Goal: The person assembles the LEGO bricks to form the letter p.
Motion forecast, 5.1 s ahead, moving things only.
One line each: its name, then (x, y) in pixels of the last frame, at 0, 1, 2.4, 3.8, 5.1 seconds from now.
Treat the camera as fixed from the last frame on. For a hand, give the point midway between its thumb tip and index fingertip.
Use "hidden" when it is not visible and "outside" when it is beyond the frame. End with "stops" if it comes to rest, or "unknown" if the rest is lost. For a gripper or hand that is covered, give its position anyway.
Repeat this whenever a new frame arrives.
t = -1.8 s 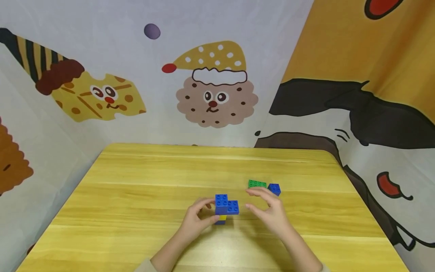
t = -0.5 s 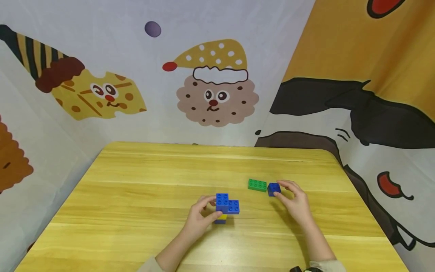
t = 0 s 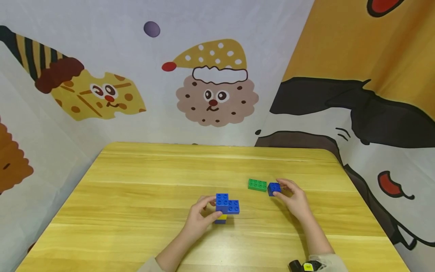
blue square LEGO brick: (274, 189) (275, 189) (267, 188) (250, 199) (241, 203)
right hand: (277, 186) (277, 188) (270, 188) (253, 200) (244, 205)

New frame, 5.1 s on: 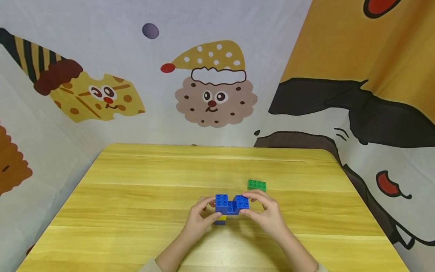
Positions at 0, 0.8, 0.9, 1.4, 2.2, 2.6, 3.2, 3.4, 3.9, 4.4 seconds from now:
right hand: (243, 205) (240, 203) (241, 204) (240, 203) (254, 191) (258, 188) stops

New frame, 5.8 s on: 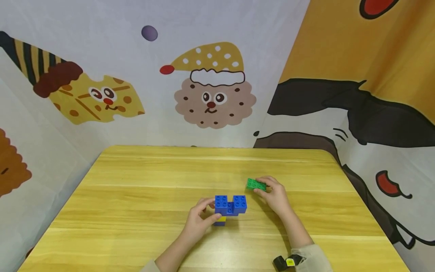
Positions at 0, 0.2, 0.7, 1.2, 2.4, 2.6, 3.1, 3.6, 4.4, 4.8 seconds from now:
green flat LEGO brick: (256, 184) (256, 184) (254, 182) (253, 182) (246, 189) (244, 190) (237, 195) (232, 198) stops
right hand: (257, 185) (256, 184) (255, 183) (254, 183) (246, 190) (244, 192) (237, 196) (231, 199) (228, 201) unknown

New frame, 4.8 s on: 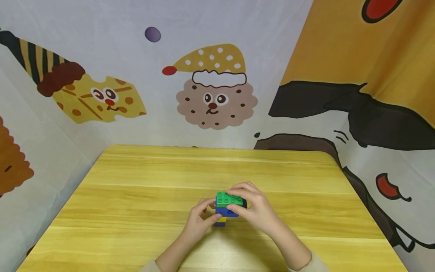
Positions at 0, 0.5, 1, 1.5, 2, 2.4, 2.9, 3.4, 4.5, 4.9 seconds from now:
green flat LEGO brick: (230, 200) (229, 200) (229, 200) (229, 200) (229, 199) (229, 199) (229, 199) (229, 194) (231, 184) (231, 185)

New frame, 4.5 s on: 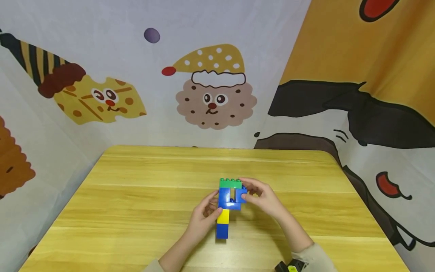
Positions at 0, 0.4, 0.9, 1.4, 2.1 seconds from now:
right hand: (242, 188) (242, 189) (241, 190) (239, 194) (237, 199)

